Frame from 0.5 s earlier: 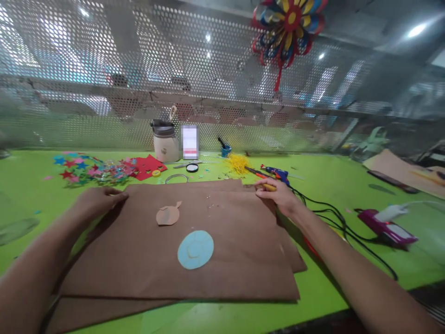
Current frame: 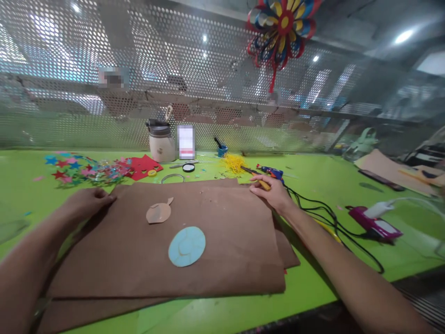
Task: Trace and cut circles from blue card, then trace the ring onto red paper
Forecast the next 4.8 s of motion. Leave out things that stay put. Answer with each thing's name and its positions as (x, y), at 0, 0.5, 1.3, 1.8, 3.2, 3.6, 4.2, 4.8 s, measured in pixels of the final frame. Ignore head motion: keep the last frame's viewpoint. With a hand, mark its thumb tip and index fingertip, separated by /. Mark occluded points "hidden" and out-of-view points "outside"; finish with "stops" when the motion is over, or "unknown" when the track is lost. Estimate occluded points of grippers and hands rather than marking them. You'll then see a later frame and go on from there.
light blue paper circle: (187, 247) (187, 247) (187, 247) (187, 247) (182, 228) (188, 256) (167, 249) (156, 232)
yellow pencil: (264, 185) (254, 196) (270, 203) (271, 205) (233, 143) (254, 176) (268, 182) (250, 240)
stack of brown paper sheets: (179, 241) (190, 244) (194, 235) (194, 235) (203, 217) (193, 222) (194, 222) (193, 231)
left hand: (115, 195)/(107, 206) (121, 196)/(116, 194) (119, 196)/(113, 195) unknown
right hand: (249, 189)/(250, 182) (242, 198)/(242, 193) (251, 210)/(257, 200) (251, 209)/(254, 200) (227, 166)/(228, 159) (243, 188)/(243, 182) (251, 188)/(254, 182) (246, 253)/(242, 243)

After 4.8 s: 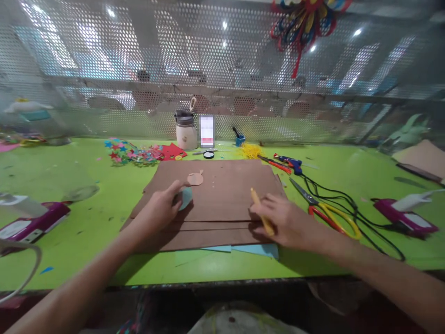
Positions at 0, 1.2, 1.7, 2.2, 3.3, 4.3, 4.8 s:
light blue paper circle: (185, 198) (190, 156) (188, 146) hidden (183, 141) (187, 177) (184, 193)
yellow pencil: (261, 212) (272, 182) (282, 182) (281, 180) (247, 197) (248, 232) (257, 207)
stack of brown paper sheets: (212, 202) (213, 188) (210, 181) (212, 177) (213, 176) (216, 180) (214, 182)
left hand: (182, 197)/(188, 189) (185, 161)/(188, 168) (186, 159)/(187, 161) unknown
right hand: (257, 221)/(254, 214) (261, 185)/(264, 187) (267, 178)/(266, 180) (264, 184)/(263, 182) (238, 200)/(241, 204) (252, 250)/(244, 244) (257, 208)/(248, 207)

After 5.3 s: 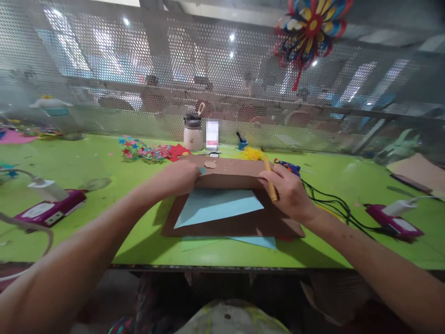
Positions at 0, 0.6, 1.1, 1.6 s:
yellow pencil: (270, 180) (240, 209) (262, 182) (259, 194)
light blue card offcut: (217, 206) (225, 185) (232, 169) hidden
large light blue card sheet: (252, 242) (252, 242) (220, 187) (216, 204)
left hand: (192, 180)/(191, 186) (195, 168)/(200, 168) (211, 163)/(201, 169) (209, 187)/(202, 192)
right hand: (265, 182)/(259, 180) (244, 222)/(238, 223) (257, 184)/(251, 185) (254, 197)/(248, 196)

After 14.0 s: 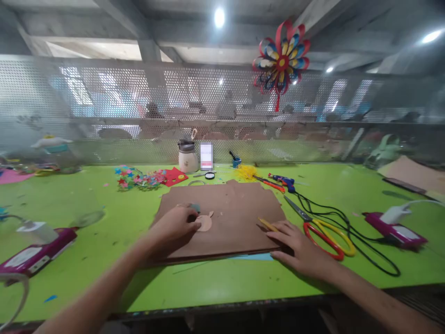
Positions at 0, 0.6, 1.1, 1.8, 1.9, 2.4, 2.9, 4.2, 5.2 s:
light blue paper circle: (195, 208) (210, 207) (219, 209) (217, 215) (217, 216) (216, 218) (215, 215) (217, 216) hidden
round tan paper cutout: (204, 223) (220, 214) (228, 214) (226, 217) (226, 218) (227, 218) (224, 215) (227, 216) hidden
yellow pencil: (270, 226) (249, 191) (230, 188) (228, 189) (228, 190) (231, 190) (228, 198) (233, 190) (243, 245)
left hand: (202, 222)/(197, 226) (217, 211)/(212, 212) (230, 205)/(227, 210) (227, 207)/(222, 214) (227, 208)/(222, 214) (227, 209)/(222, 215) (225, 206)/(220, 212) (225, 207)/(224, 213) unknown
right hand: (273, 252)/(265, 236) (248, 207)/(242, 204) (225, 200)/(227, 203) (226, 203)/(226, 207) (227, 203)/(228, 208) (228, 201)/(230, 207) (229, 205)/(228, 212) (231, 200)/(231, 206) (248, 256)/(260, 268)

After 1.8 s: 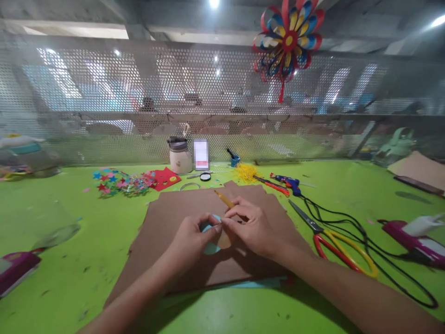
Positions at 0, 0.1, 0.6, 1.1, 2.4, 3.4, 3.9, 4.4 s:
light blue paper circle: (212, 236) (211, 237) (211, 239) (209, 236) (212, 238) hidden (209, 226) (205, 214)
round tan paper cutout: (224, 238) (223, 239) (225, 239) (220, 236) (225, 237) hidden (222, 218) hidden
yellow pencil: (226, 201) (225, 202) (230, 201) (226, 214) (232, 202) (247, 289) (240, 208) (233, 215)
right hand: (224, 220)/(224, 226) (225, 219)/(225, 225) (226, 217)/(228, 224) (228, 224)/(226, 233) (229, 216)/(230, 223) (254, 312)/(271, 328) (230, 224)/(233, 227) (233, 223)/(239, 224)

